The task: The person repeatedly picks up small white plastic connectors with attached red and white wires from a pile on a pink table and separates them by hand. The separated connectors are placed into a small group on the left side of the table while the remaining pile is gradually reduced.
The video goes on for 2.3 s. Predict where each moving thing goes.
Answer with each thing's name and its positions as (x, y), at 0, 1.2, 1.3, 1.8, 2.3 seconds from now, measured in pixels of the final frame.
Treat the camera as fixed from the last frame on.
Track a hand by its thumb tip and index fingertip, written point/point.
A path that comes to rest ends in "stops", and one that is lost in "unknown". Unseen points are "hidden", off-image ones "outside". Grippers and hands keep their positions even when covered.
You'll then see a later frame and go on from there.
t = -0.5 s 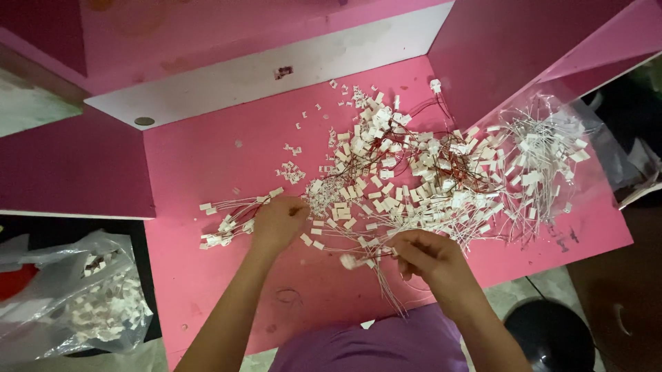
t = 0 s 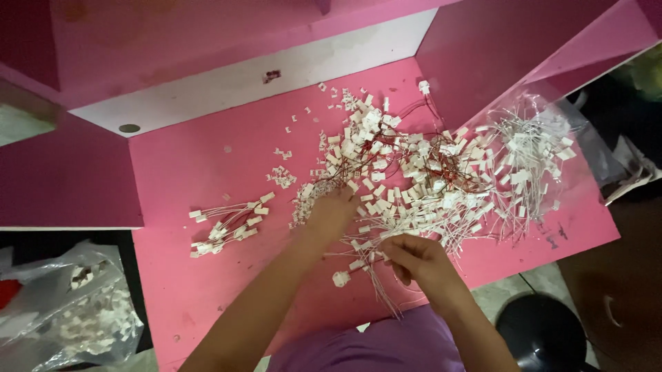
white connector with red and white wires: (362, 261) (377, 245) (380, 246) (379, 247) (369, 255)
small white plastic clip: hidden (385, 222) (384, 227) (381, 237) (372, 248)
left hand: (353, 214)/(354, 201) (376, 229)/(384, 222) (376, 234)/(385, 226) (374, 247)/(377, 231) (362, 258)/(364, 244)
right hand: (389, 245)/(383, 252) (387, 230)/(377, 242) (392, 232)/(381, 243) (398, 230)/(393, 229) (384, 244)/(379, 243)

